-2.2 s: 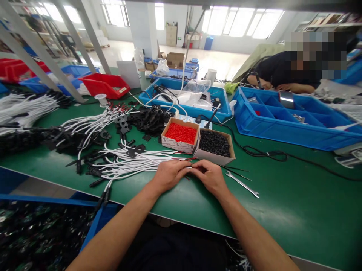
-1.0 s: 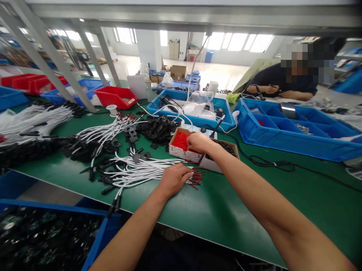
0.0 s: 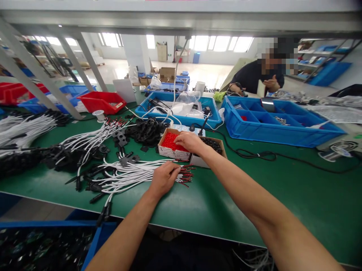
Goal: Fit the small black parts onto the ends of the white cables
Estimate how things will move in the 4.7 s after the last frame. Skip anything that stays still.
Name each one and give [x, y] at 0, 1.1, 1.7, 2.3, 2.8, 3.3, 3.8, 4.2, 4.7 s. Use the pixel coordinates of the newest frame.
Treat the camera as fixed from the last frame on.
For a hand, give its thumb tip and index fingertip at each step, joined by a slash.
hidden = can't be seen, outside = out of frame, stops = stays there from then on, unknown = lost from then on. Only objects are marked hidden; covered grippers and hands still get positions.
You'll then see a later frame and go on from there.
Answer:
white cable with black plate: [139, 164] [139, 163] [139, 164] [139, 164] [139, 164] [140, 164] [135, 157] [65, 116] hidden
small red cap: [175, 142] [190, 167] [186, 170] [185, 172] [185, 174] [185, 172] hidden hidden hidden
left hand: [179, 168]/[180, 169] [178, 169]/[180, 170] [182, 173]/[185, 172] [181, 173]/[182, 171] [183, 176]/[182, 177] [183, 174]/[182, 175] [141, 158]/[144, 155] [79, 116]/[79, 115] [128, 141]/[119, 142]
right hand: [178, 141]/[176, 143] [193, 168]/[193, 165] [188, 173]/[187, 172] [188, 175]/[186, 174] [188, 176]/[186, 177] [187, 174]/[184, 173] [194, 167]/[194, 162] [191, 168]/[191, 162] [192, 168]/[190, 162]

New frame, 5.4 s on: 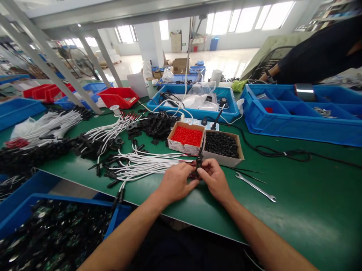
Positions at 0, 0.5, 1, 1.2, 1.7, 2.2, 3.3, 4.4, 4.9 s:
white cable with red and black leads: hidden [149, 157] [147, 162] [147, 162] [148, 163] [148, 162] [150, 159] hidden [140, 156]
flat black plastic plate: [196, 170] [201, 162] [201, 161] [201, 160] [201, 160] [198, 162] [189, 167] hidden hidden
left hand: [193, 175]/[190, 171] [171, 160]/[171, 160] [179, 167]/[179, 168] [180, 167]/[179, 168] [180, 168]/[181, 169] [180, 169]/[178, 173] [188, 173]/[190, 157] unknown
right hand: [197, 169]/[202, 167] [205, 162]/[201, 159] [205, 162]/[201, 157] [205, 161]/[201, 157] [206, 160]/[201, 157] [201, 164]/[200, 158] [199, 167]/[196, 166] unknown

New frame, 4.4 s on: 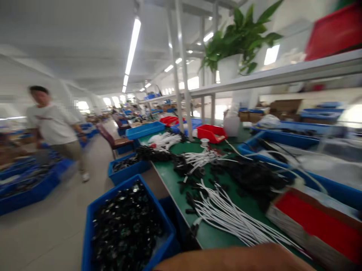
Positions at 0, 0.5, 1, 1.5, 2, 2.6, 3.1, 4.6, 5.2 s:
white cable with red and black leads: hidden [230, 202] [232, 208] [229, 204] [238, 210] [236, 209] [237, 208] [230, 203] [231, 203]

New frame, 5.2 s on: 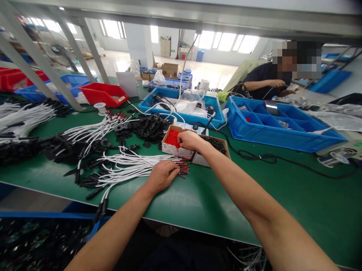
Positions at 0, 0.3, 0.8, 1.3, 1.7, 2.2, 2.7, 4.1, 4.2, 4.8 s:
small red cap: hidden hidden [180, 139] [187, 166] [186, 168] [184, 170] [182, 171] [182, 172] [181, 172] hidden
right hand: [181, 145]/[180, 144] [181, 146]/[182, 145] [183, 141]/[181, 141] [190, 169]/[188, 165] [187, 171]/[188, 168] [185, 173]/[186, 170] [183, 174]/[182, 172] [184, 174]/[184, 175] [184, 174]/[183, 175] [184, 172]/[183, 170]

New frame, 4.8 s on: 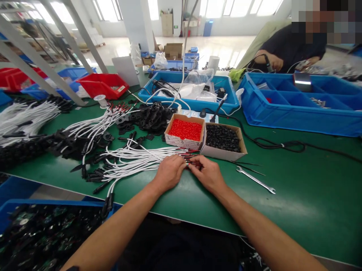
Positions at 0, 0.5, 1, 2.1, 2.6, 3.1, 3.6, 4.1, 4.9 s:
white cable with red and black leads: [143, 153] [146, 152] [144, 154] [111, 134] [61, 109] hidden hidden hidden hidden
flat black plastic plate: hidden hidden hidden hidden hidden hidden hidden [140, 142] [204, 162]
left hand: [186, 164]/[184, 167] [186, 166]/[184, 169] [187, 167]/[185, 168] [120, 127]/[120, 117] [80, 107]/[74, 96] [108, 135]/[114, 132] [147, 136]/[141, 134] [143, 140]/[141, 140] [183, 162]/[183, 153]
right hand: [191, 166]/[190, 164] [192, 167]/[190, 168] [191, 168]/[188, 168] [199, 161]/[204, 148] [196, 162]/[196, 152] [196, 163]/[194, 157] [196, 163]/[193, 157] [196, 164]/[192, 158] [203, 159]/[202, 157]

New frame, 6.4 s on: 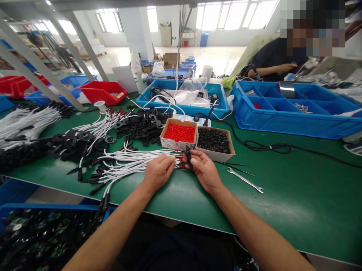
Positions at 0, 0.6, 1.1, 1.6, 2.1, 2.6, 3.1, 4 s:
white cable with red and black leads: [138, 157] [138, 158] [146, 153] [140, 162] [145, 165] [143, 166] [144, 165] [143, 162]
flat black plastic plate: [188, 157] [176, 162] [128, 151] [129, 162] stops
small black cap: hidden hidden hidden hidden hidden hidden [200, 137] [200, 160]
left hand: [174, 163]/[176, 163] [176, 163]/[175, 153] [125, 152]/[127, 143] [172, 165]/[174, 152] [187, 174]/[192, 165] [186, 173]/[194, 165] [184, 167]/[189, 163] [184, 166]/[187, 163]
right hand: [191, 160]/[191, 153] [182, 166]/[177, 161] [199, 155]/[193, 151] [192, 161]/[185, 158] [202, 139]/[202, 137] [201, 141]/[200, 141] [205, 141]/[201, 140] [203, 161]/[200, 157]

